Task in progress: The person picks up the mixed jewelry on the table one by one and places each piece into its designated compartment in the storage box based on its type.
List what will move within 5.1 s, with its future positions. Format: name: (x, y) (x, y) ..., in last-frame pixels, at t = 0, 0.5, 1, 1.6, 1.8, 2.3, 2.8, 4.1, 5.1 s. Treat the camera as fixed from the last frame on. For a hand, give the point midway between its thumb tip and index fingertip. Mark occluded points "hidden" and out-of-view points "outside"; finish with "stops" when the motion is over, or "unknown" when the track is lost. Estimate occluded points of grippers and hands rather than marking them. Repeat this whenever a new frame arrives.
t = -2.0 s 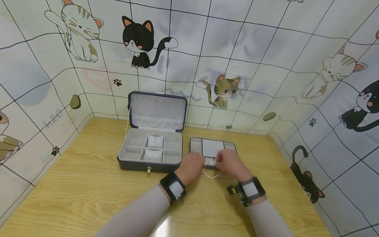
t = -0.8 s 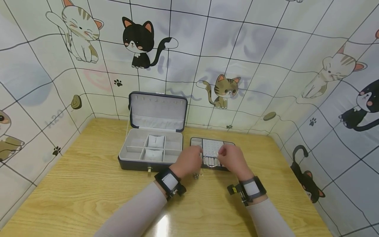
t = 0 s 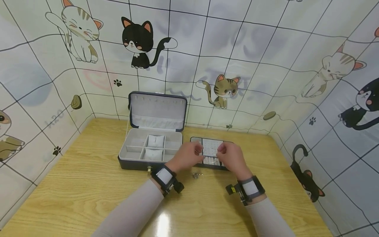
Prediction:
silver bangle: (209, 156) (207, 153) (205, 152) (204, 151) (204, 150) (201, 144) (191, 138) (172, 142) (171, 152)
left hand: (206, 153) (204, 151) (202, 148) (202, 148) (202, 147) (198, 141) (189, 134) (173, 136) (175, 147)
right hand: (221, 153) (217, 152) (215, 151) (214, 149) (214, 149) (210, 146) (198, 157) (179, 168) (179, 167)

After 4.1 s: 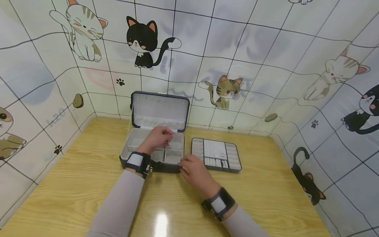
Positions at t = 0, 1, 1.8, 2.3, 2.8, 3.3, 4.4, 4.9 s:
silver bangle: (175, 142) (173, 152) (174, 154) (174, 155) (174, 156) stops
left hand: (175, 136) (177, 147) (177, 149) (176, 148) (176, 151) (178, 153) (181, 149) (183, 147)
right hand: (181, 168) (181, 168) (181, 168) (181, 168) (181, 168) (181, 168) (186, 163) (196, 167)

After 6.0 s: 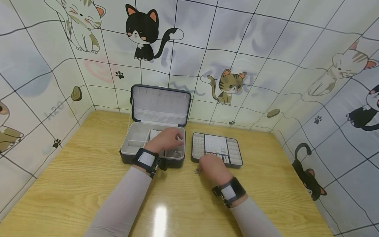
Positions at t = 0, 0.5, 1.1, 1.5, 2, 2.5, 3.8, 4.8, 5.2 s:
thin chain necklace: (197, 171) (197, 171) (199, 170) (200, 167) (203, 160) (204, 158) (204, 148) (201, 146) (200, 146)
left hand: (185, 141) (186, 141) (191, 141) (196, 144) (203, 154) (205, 156) (203, 141) (200, 133) (200, 132)
right hand: (205, 170) (206, 172) (209, 164) (210, 157) (211, 151) (211, 148) (213, 147) (210, 148) (208, 149)

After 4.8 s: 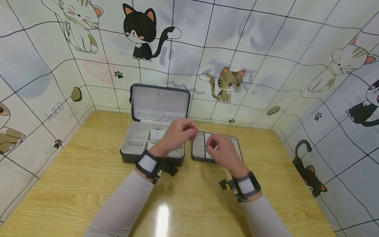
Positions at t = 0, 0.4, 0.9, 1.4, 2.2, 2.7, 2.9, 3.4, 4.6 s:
thin chain necklace: (200, 144) (199, 144) (197, 143) (194, 144) (190, 142) (191, 142) (191, 142) (188, 138) hidden
left hand: (199, 132) (199, 131) (198, 131) (195, 128) (190, 123) (191, 124) (192, 123) (189, 120) (178, 116)
right hand: (210, 146) (207, 147) (204, 148) (201, 150) (198, 152) (197, 153) (196, 154) (190, 140) (185, 126)

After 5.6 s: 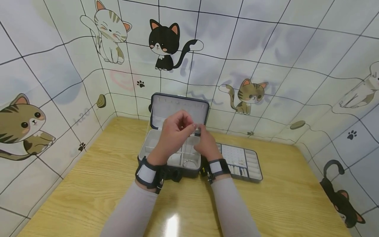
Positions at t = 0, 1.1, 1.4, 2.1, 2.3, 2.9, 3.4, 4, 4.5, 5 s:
thin chain necklace: hidden (196, 126) (197, 126) (197, 117) (197, 116) (198, 112) (197, 112) (196, 116) (195, 116) (197, 119)
left hand: (195, 126) (200, 111) (201, 108) (203, 98) (203, 95) (204, 89) (202, 89) (201, 97) (198, 95) (201, 103)

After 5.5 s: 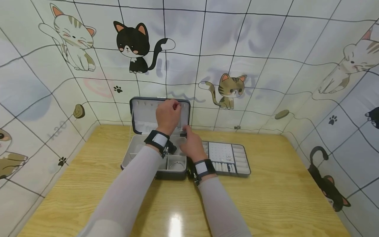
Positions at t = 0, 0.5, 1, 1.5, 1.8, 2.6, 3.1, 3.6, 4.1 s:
left hand: (181, 104) (179, 103) (179, 104) (180, 103) (179, 104) (169, 129) (169, 132) (169, 128) (169, 127)

